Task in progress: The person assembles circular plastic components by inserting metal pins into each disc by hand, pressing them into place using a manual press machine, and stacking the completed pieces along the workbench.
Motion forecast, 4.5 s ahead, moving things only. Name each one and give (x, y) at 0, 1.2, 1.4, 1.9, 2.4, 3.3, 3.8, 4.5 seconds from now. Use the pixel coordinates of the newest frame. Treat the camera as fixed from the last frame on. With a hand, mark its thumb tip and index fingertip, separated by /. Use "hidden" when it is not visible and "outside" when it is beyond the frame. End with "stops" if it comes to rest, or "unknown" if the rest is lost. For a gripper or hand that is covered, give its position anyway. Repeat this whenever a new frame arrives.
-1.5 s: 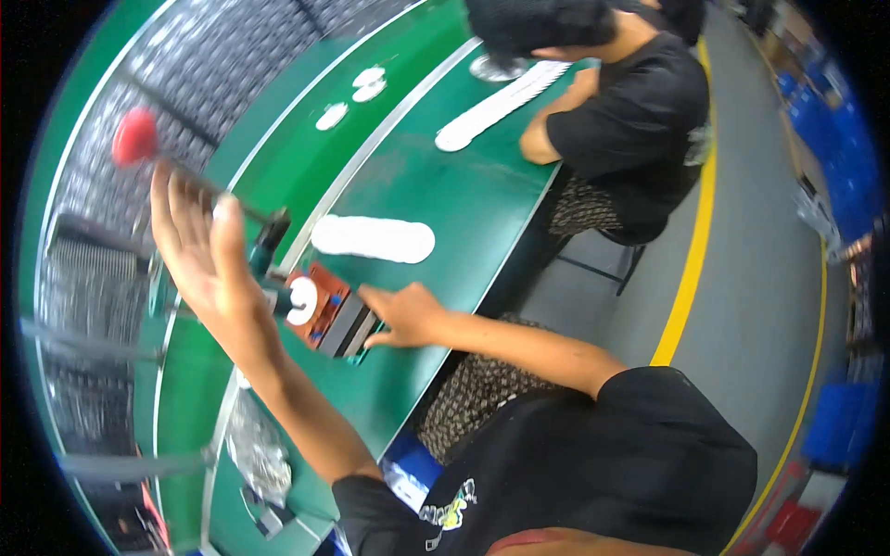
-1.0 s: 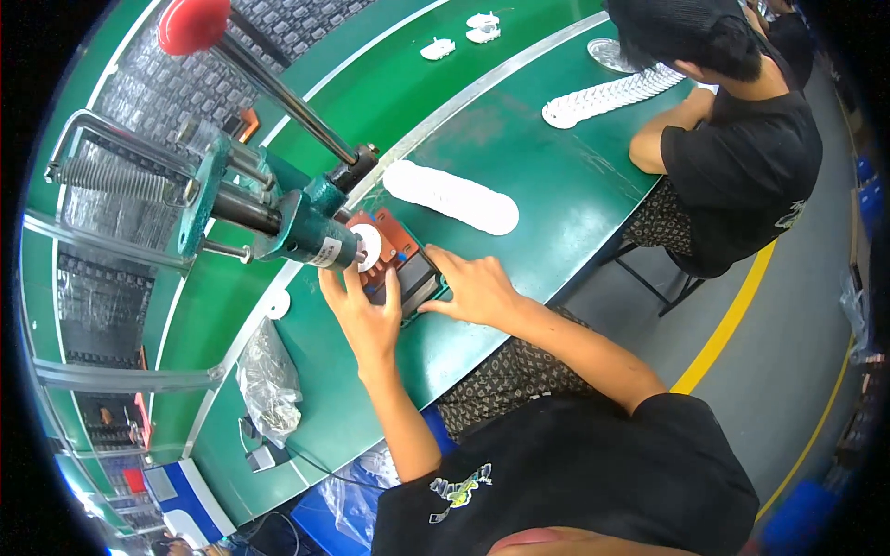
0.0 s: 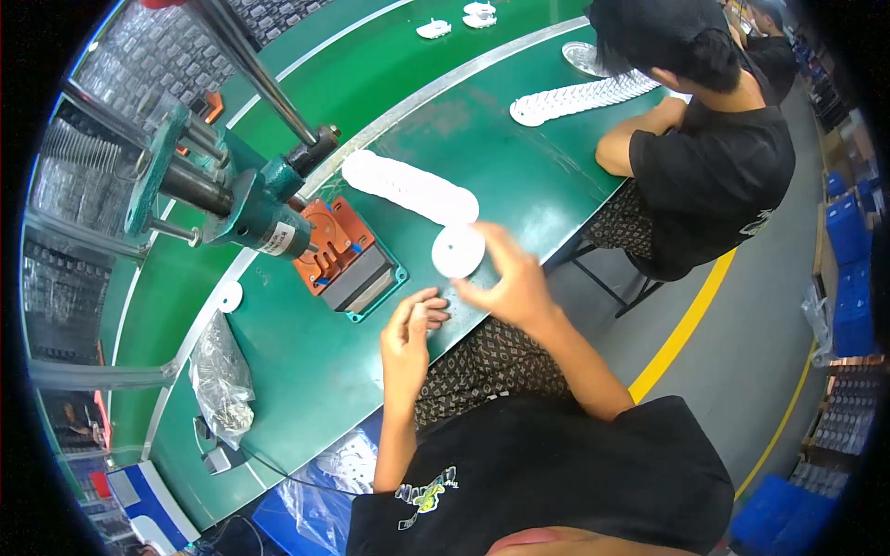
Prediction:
white plastic disc: (458, 252) (460, 213) stops
white plastic disc: (228, 296) (228, 296) (228, 296) (232, 294) (327, 341) (416, 338) stops
small metal pins: hidden (498, 249) (487, 262) (457, 289) (456, 288) hidden hidden hidden
left hand: (423, 302)/(437, 295) (443, 320)/(446, 313) (439, 320)/(444, 312) (231, 290)/(210, 279) (342, 358)/(316, 334) (434, 351)/(403, 321) (434, 350)/(405, 321) (420, 351)/(402, 323)
right hand: (459, 279)/(472, 225) (498, 232)/(482, 203) (498, 265)/(468, 222) (455, 270)/(445, 260) (453, 265)/(443, 251) (414, 345)/(402, 351) (416, 349)/(404, 359) (417, 367)/(403, 368)

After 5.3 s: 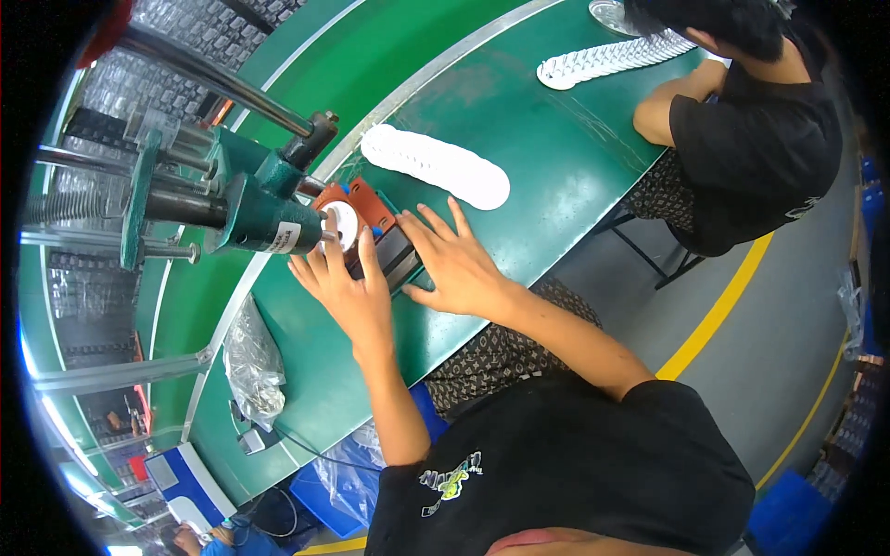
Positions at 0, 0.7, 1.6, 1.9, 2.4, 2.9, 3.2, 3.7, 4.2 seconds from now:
press lever with red knob: (209, 78) (209, 78) (364, 215) (219, 71) stops
white plastic disc: (338, 225) (340, 218) (340, 218) (340, 218) (335, 221) (388, 299) (446, 303) (496, 193) (492, 191)
left hand: (359, 239)/(329, 220) (286, 109)/(165, 117) (446, 228)/(440, 256) (290, 307)/(282, 286) (358, 242)/(324, 211) (381, 306)/(384, 292) (436, 304)/(449, 298) (461, 313)/(467, 302) (438, 388)/(448, 372)
right hand: (411, 285)/(408, 218) (399, 284)/(407, 216) (393, 283)/(398, 217) (401, 288)/(407, 216) (403, 285)/(410, 216) (416, 320)/(424, 239) (453, 324)/(446, 280) (491, 210)/(509, 166) (477, 231)/(515, 156)

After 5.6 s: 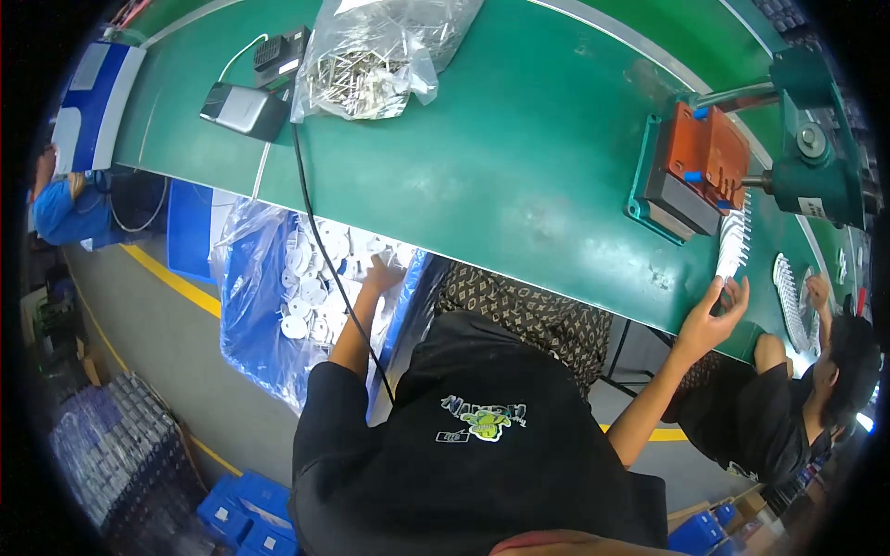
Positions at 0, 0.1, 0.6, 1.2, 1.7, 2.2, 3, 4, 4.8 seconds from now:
handful of white plastic discs: hidden hidden hidden hidden hidden hidden hidden (267, 258) (225, 166)
left hand: (405, 261)/(363, 253) (402, 273)/(372, 255) (469, 184)/(456, 159) (701, 294)/(714, 259) (699, 301)/(711, 266) unknown
right hand: (718, 280)/(743, 279) (718, 282)/(742, 279) (706, 276)/(736, 282) (707, 264)/(726, 266) (705, 267)/(722, 267) (703, 281)/(728, 286) (713, 283)/(735, 289) (712, 291)/(731, 286) (705, 286)/(721, 283)

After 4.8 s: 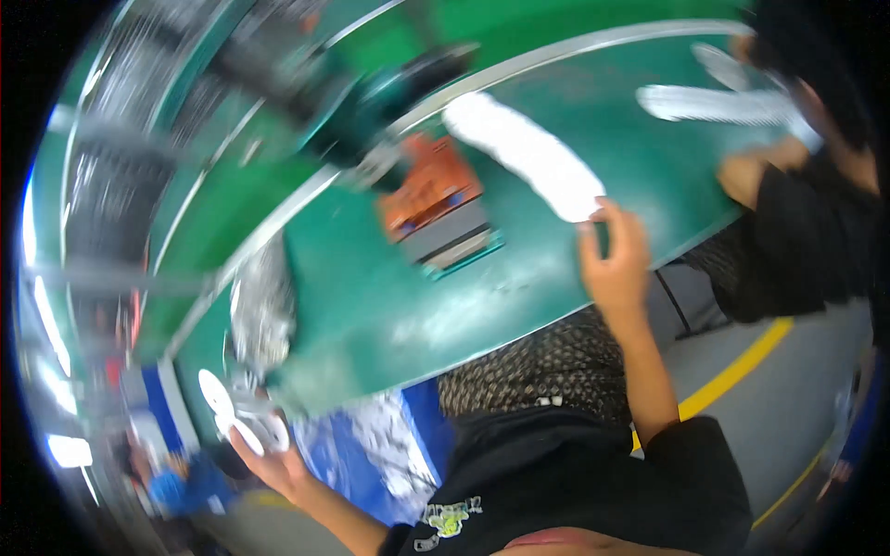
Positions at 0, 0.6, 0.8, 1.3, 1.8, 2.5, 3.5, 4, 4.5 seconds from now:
handful of white plastic discs: (242, 417) hidden hidden hidden (328, 238) (328, 256) stops
small metal pins: hidden hidden hidden hidden hidden hidden hidden (259, 363) (481, 292)
left hand: (232, 432)/(228, 405) (503, 143)/(480, 112) (557, 150)/(519, 106) (356, 219)/(312, 181) (338, 270)/(336, 249) (327, 314)/(311, 294) (258, 331)/(252, 332) (261, 346)/(252, 340) (467, 303)/(477, 297)
right hand: (587, 228)/(600, 206) (570, 219)/(582, 197) (564, 219)/(574, 197) (569, 224)/(579, 201) (592, 228)/(602, 214) (622, 224)/(614, 211) (600, 233)/(603, 213) (602, 234)/(606, 213) (518, 273)/(483, 253)

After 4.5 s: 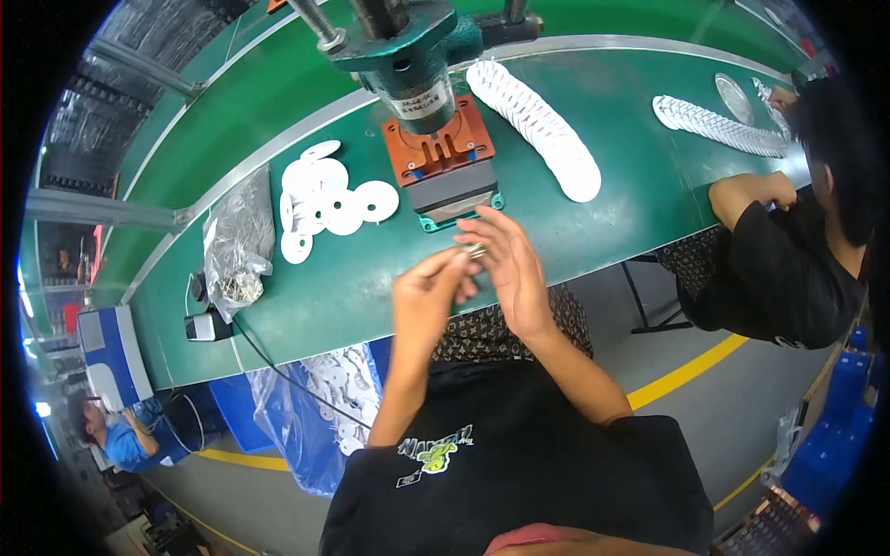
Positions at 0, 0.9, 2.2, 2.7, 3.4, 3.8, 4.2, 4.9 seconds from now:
white plastic disc: (375, 202) (372, 202) (416, 195) (416, 195) (402, 236) (412, 254) (474, 251) (485, 245)
small metal pins: (474, 252) (506, 256) (517, 257) (538, 251) (534, 272) (528, 275) (497, 255) (520, 252)
left hand: (458, 261)/(466, 257) (376, 218)/(368, 187) (563, 287)/(553, 219) (484, 262)/(490, 247) (406, 261)/(398, 243) (424, 277)/(413, 255) (480, 279)/(475, 252) (488, 274)/(483, 243)
right hand: (517, 238)/(483, 214) (508, 228)/(488, 213) (515, 215)/(517, 207) (534, 221)/(525, 210) (527, 221)/(502, 211) (515, 240)/(486, 225) (503, 244)/(492, 254) (523, 239)/(501, 242)

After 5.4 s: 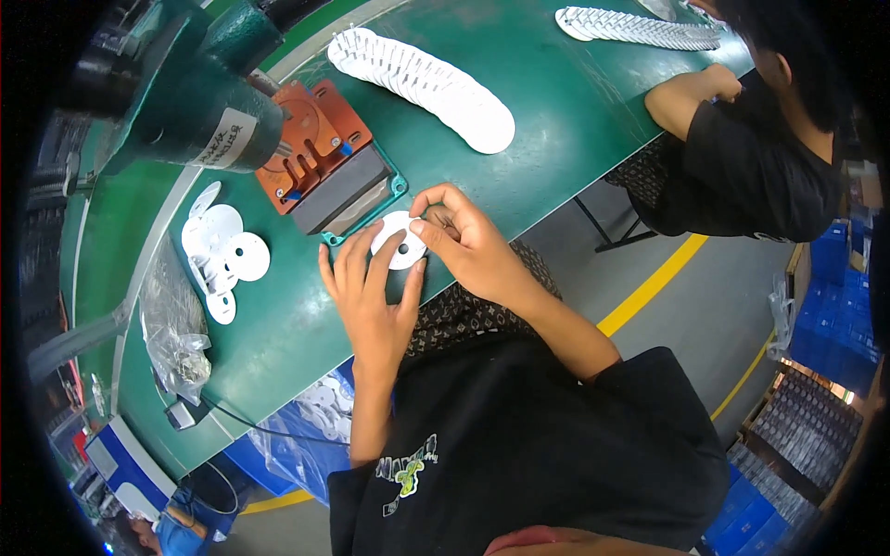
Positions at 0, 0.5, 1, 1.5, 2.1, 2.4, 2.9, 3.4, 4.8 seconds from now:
white plastic disc: (399, 240) (394, 241) (394, 241) (393, 243) (395, 240) (395, 240) (394, 241) (296, 157) hidden
small metal pins: (421, 221) (431, 232) (440, 243) (450, 255) hidden hidden hidden (525, 201) hidden
left hand: (417, 266)/(400, 236) (384, 278)/(377, 274) (396, 295)/(383, 294) (416, 280)/(389, 253) (413, 271)/(378, 228) (413, 270)/(380, 231) (407, 271)/(376, 236) (312, 179)/(295, 153) (674, 7)/(568, 65)
right hand: (413, 225)/(411, 218) (400, 275)/(385, 267) (404, 294)/(371, 274) (458, 233)/(444, 232) (410, 246)/(407, 238) (411, 244)/(407, 239) (402, 262)/(390, 242) (529, 141)/(528, 143) (401, 153)/(392, 188)

